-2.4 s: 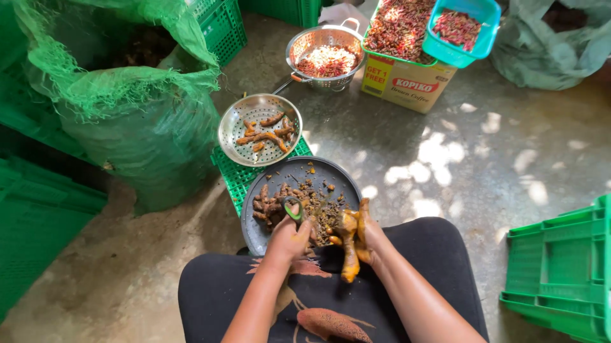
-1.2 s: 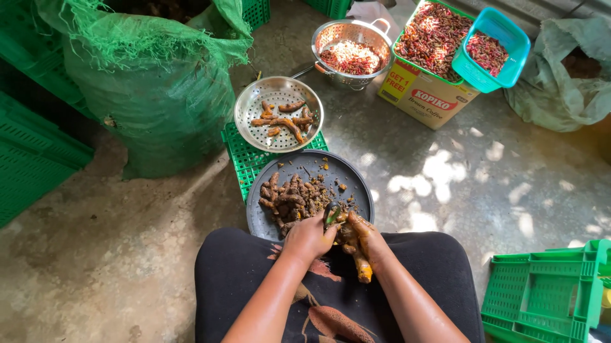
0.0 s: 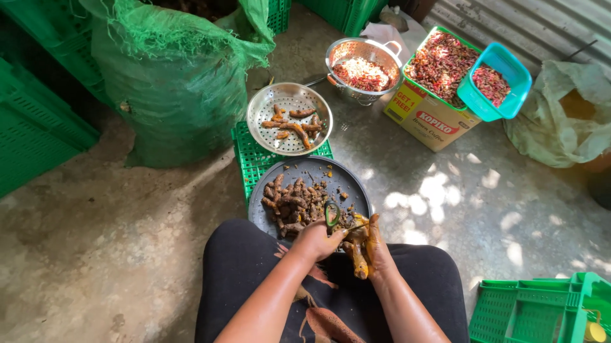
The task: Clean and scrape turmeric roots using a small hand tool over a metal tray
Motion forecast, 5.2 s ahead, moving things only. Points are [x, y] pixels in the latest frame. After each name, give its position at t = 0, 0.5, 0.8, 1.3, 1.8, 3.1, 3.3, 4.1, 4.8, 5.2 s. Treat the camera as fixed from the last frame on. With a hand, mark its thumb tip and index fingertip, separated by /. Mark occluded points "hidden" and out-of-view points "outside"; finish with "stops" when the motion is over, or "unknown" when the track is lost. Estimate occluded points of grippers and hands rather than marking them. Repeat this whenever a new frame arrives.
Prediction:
green and black handled scissors: [333, 219] [338, 223] [329, 216] [318, 205] [334, 221] [328, 217] [332, 224] [341, 228] [336, 226] [343, 228]
large branched turmeric root: [357, 248] [357, 260] [359, 256] [363, 250] [361, 250] [359, 240] [356, 241] [365, 244] [354, 253] [360, 261]
left hand: [341, 232]/[335, 222] [343, 233]/[336, 218] [344, 233]/[338, 223] [329, 216]/[320, 207] [343, 235]/[340, 230] [333, 224]/[330, 214] [341, 236]/[336, 223] [337, 236]/[342, 222] [349, 233]/[345, 224] [345, 231]/[341, 223]
right hand: [372, 215]/[350, 218] [360, 224]/[347, 234] [361, 216]/[347, 220] [373, 217]/[346, 222] [381, 218]/[357, 212] [381, 215]/[346, 211] [368, 222]/[352, 217] [369, 216]/[359, 239] [369, 224]/[360, 214] [368, 219]/[356, 223]

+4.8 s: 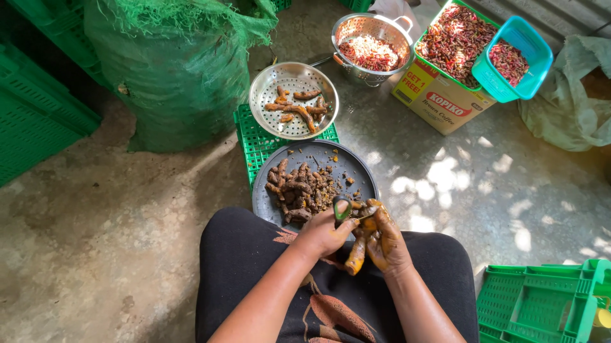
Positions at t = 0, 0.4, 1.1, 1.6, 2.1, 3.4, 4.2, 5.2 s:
green and black handled scissors: [343, 212] [350, 215] [292, 171] [331, 211] [343, 212] [330, 210] [336, 212] [339, 212]
large branched turmeric root: [361, 240] [367, 248] [369, 233] [354, 235] [361, 243] [350, 229] [358, 236] [367, 236]
left hand: [357, 220]/[352, 211] [352, 218]/[349, 209] [316, 170]/[303, 156] [344, 219]/[335, 208] [348, 216]/[345, 205] [345, 221]/[343, 206] [342, 220]/[339, 214] [344, 221]/[343, 215]
right hand: [377, 210]/[367, 200] [376, 205]/[364, 210] [378, 203]/[364, 203] [362, 205]/[352, 198] [370, 206]/[360, 210] [368, 206]/[357, 203] [363, 208]/[354, 211] [370, 206]/[352, 212]

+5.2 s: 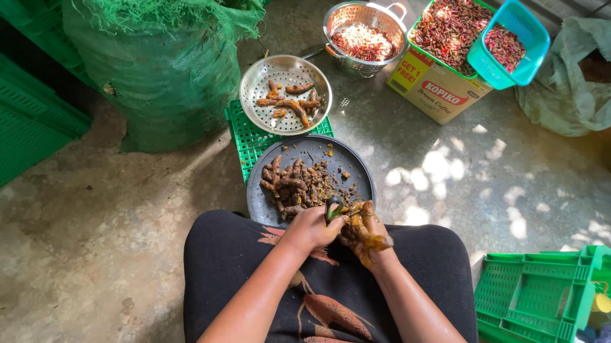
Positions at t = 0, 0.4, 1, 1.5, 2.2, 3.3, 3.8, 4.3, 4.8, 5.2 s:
green and black handled scissors: [334, 211] [332, 210] [334, 212] [307, 190] [334, 213] [330, 210] [332, 215] [328, 213] [332, 212] [322, 208]
large branched turmeric root: [364, 233] [369, 226] [371, 228] [353, 225] [356, 239] [359, 244] [357, 234] [362, 226] [370, 228] [371, 225]
left hand: [340, 219]/[338, 213] [346, 220]/[341, 206] [340, 220]/[333, 227] [324, 203]/[318, 189] [344, 220]/[338, 214] [335, 220]/[337, 209] [341, 222]/[338, 209] [337, 222]/[332, 208] [336, 219]/[333, 210] [341, 215]/[337, 199]
right hand: [366, 203]/[348, 209] [368, 201]/[346, 203] [367, 201]/[352, 218] [370, 197]/[352, 203] [363, 200]/[351, 202] [363, 201]/[355, 215] [364, 198]/[345, 194] [359, 198]/[343, 194] [359, 196]/[347, 211] [374, 193]/[349, 208]

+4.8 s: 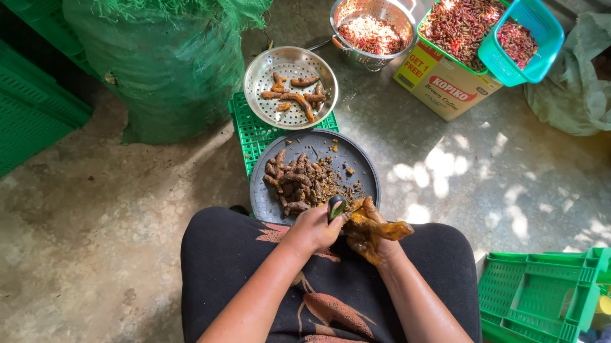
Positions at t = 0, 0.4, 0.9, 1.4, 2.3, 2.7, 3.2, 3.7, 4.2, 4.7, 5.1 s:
green and black handled scissors: [336, 210] [326, 206] [332, 213] [337, 205] [301, 202] [322, 214] [317, 211] [310, 202] [314, 200] [318, 207] [312, 202]
large branched turmeric root: [375, 227] [376, 225] [374, 225] [380, 220] [353, 218] [356, 225] [359, 219] [350, 206] [345, 196] [349, 207] [349, 206]
left hand: [340, 217]/[338, 207] [345, 213]/[341, 196] [349, 211]/[348, 205] [346, 209]/[352, 193] [324, 209]/[313, 211] [333, 224]/[335, 201] [335, 221]/[335, 201] [336, 206]/[334, 188] [322, 200]/[325, 184] [328, 213]/[327, 212] [327, 210]/[329, 196]
right hand: [365, 194]/[352, 209] [381, 191]/[355, 207] [363, 192]/[342, 198] [378, 192]/[371, 212] [355, 219]/[350, 180] [350, 218]/[349, 193] [349, 219]/[350, 192] [341, 204]/[347, 180] [333, 196]/[339, 171] [341, 204]/[346, 187] [342, 200]/[355, 182]

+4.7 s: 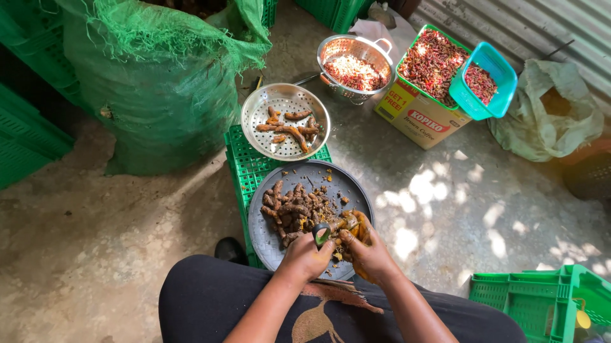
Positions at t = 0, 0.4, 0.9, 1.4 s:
left hand: [332, 241]/[330, 240] [332, 239]/[331, 225] [329, 248]/[334, 228] [334, 246]/[341, 228]

